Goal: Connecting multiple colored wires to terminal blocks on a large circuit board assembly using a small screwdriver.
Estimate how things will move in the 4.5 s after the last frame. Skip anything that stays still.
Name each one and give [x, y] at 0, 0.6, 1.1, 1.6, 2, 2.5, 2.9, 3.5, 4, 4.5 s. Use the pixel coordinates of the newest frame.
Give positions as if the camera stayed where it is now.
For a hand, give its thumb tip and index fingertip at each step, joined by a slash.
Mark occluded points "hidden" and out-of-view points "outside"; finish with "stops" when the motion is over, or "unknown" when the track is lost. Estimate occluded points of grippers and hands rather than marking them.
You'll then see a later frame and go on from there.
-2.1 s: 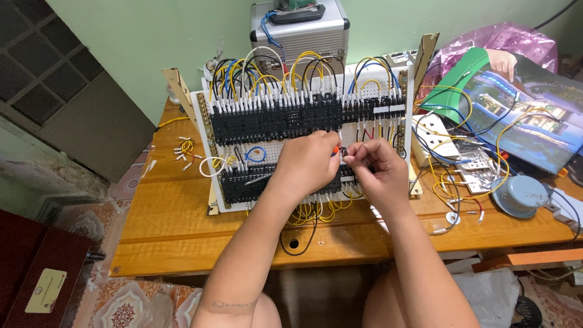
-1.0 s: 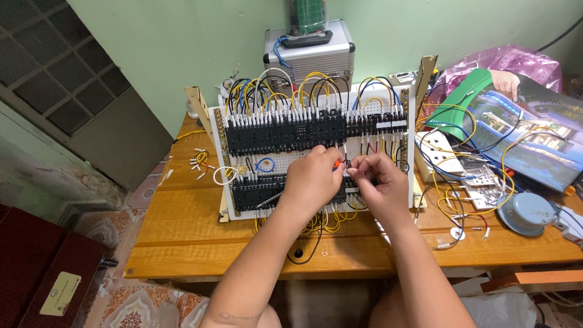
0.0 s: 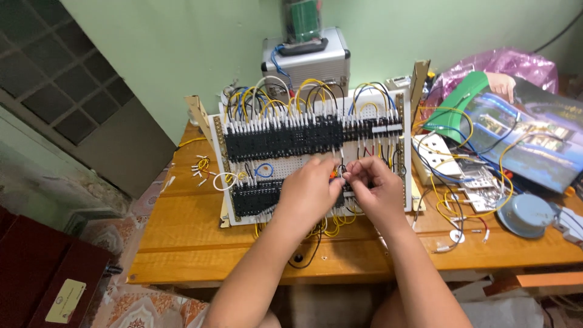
orange and blue screwdriver: [310, 187] [323, 191] [335, 198] [337, 209] [338, 209] [338, 211] [339, 208] [334, 209] [342, 214] [285, 194]
left hand: [337, 180]/[338, 165] [334, 201]/[327, 179] [343, 214]/[350, 207] [346, 237]/[360, 234] [348, 245]/[364, 240] [347, 240]/[363, 244] [349, 236]/[373, 243] [344, 235]/[359, 236] [348, 251]/[366, 251] [294, 206]/[309, 196]
right hand: [347, 174]/[354, 176] [345, 175]/[349, 170] [345, 176]/[349, 170] [342, 175]/[341, 166] [347, 174]/[342, 167] [344, 176]/[340, 168] [343, 176]/[338, 169] [343, 177]/[337, 171] [342, 175]/[354, 159] [348, 173]/[349, 170]

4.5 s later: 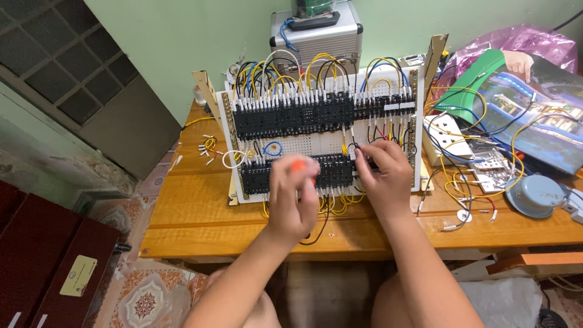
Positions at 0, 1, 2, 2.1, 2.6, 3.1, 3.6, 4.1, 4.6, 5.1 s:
orange and blue screwdriver: [297, 169] [324, 162] [330, 164] [330, 165] [330, 164] [330, 166] [330, 167] [330, 166] [330, 163] [312, 162]
left hand: [306, 182]/[322, 172] [337, 158]/[333, 150] [335, 162]/[335, 151] [336, 162]/[336, 152] [335, 163]/[336, 152] [335, 162]/[335, 152] [345, 159]/[337, 150] [340, 160]/[340, 151] [340, 158]/[340, 150] [324, 153]/[326, 146]
right hand: [358, 152]/[359, 149] [349, 150]/[349, 150] [348, 146]/[352, 151] [350, 145]/[350, 150] [347, 155]/[350, 154] [347, 155]/[349, 154] [351, 161]/[350, 155] [352, 154]/[352, 152] [356, 156]/[356, 149] [385, 145]/[387, 134]

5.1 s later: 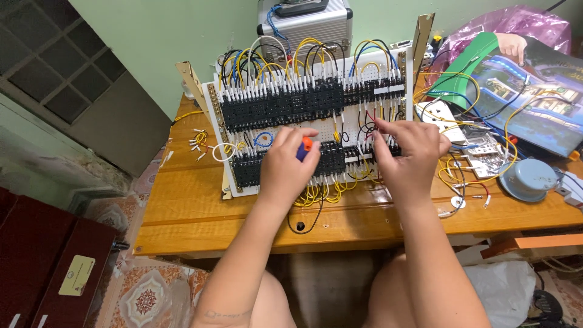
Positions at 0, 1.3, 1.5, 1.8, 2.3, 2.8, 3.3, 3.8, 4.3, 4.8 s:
orange and blue screwdriver: [302, 153] [230, 149] [183, 154] [212, 162] [213, 165] [231, 166] [323, 186] [322, 186] [321, 186] [326, 184]
left hand: [313, 144]/[315, 136] [241, 134]/[243, 124] [193, 150]/[176, 132] [230, 161]/[231, 152] [229, 163]/[229, 153] [243, 155]/[240, 133] [332, 186]/[340, 143] [333, 182]/[340, 139] [337, 181]/[342, 137] [336, 179]/[341, 134]
right hand: [375, 134]/[377, 123] [402, 119]/[396, 115] [410, 125]/[416, 106] [412, 127]/[416, 107] [402, 140]/[425, 117] [344, 146]/[357, 145] [354, 136]/[358, 137] stops

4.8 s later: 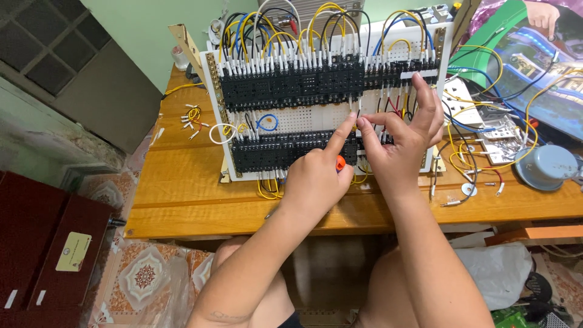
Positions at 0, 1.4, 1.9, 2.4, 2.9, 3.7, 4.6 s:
orange and blue screwdriver: [332, 169] [296, 170] [309, 173] [316, 175] [329, 180] [316, 141] [296, 196]
short yellow wire with white ends: hidden [379, 161] [385, 155] [399, 142] [366, 160] [347, 116] [341, 191]
left hand: [343, 165]/[350, 114] [312, 163]/[313, 146] [324, 166]/[327, 151] [333, 168]/[334, 155] [355, 179]/[358, 171] [333, 131]/[334, 128] [312, 194]/[314, 194]
right hand: [362, 116]/[366, 119] [522, 125]/[513, 115] [383, 165]/[384, 164] [409, 141]/[406, 138] [372, 157]/[373, 148] [354, 126]/[358, 114] [368, 194]/[360, 198]

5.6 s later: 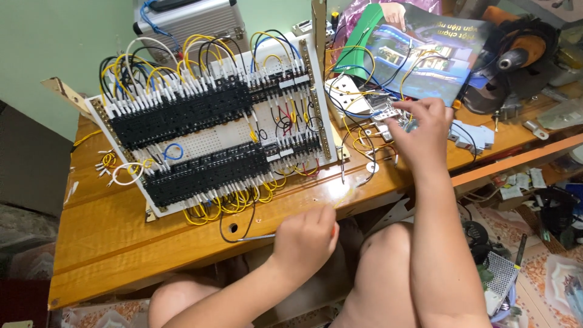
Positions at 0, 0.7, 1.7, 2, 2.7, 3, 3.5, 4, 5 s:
orange and blue screwdriver: [296, 234] [297, 223] [274, 248] [271, 247] [259, 249] [257, 251] [216, 186] [238, 98] [269, 92]
left hand: [329, 223]/[324, 225] [344, 199]/[336, 204] [286, 245]/[296, 233] [282, 248]/[292, 234] [287, 255]/[290, 242] [282, 250]/[274, 230] [233, 182]/[215, 178] [267, 92]/[262, 88] [285, 101]/[297, 52]
right hand: [386, 118]/[393, 105] [366, 142]/[365, 140] [360, 105]/[359, 103] [359, 116]/[357, 117] [237, 62]/[232, 41] [288, 35]/[279, 30] [270, 115]/[279, 121] [276, 124]/[287, 133] [278, 132]/[278, 127]

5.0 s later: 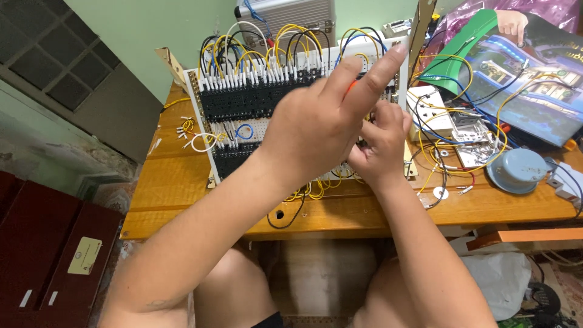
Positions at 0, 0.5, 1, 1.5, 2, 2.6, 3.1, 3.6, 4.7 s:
orange and blue screwdriver: [352, 91] [320, 183] [315, 192] [325, 157] [320, 152] [318, 151] [318, 151] [316, 152] [317, 157]
short black wire with white ends: hidden [358, 119] [370, 105] [353, 119] [345, 124] [337, 130] [342, 130] stops
left hand: [365, 103]/[395, 54] [335, 191]/[328, 185] [327, 189]/[322, 181] [343, 149]/[344, 135] [340, 139]/[345, 138] [338, 141]/[344, 137] [338, 138]/[341, 135] [338, 138]/[341, 135] [344, 147]/[352, 138]
right hand: [346, 133]/[347, 127] [364, 108]/[368, 119] [357, 115]/[365, 115] [352, 109]/[362, 105] [361, 117]/[356, 115] [349, 145]/[335, 128] [352, 148]/[346, 147] [357, 143]/[348, 137] [347, 146]/[356, 111]

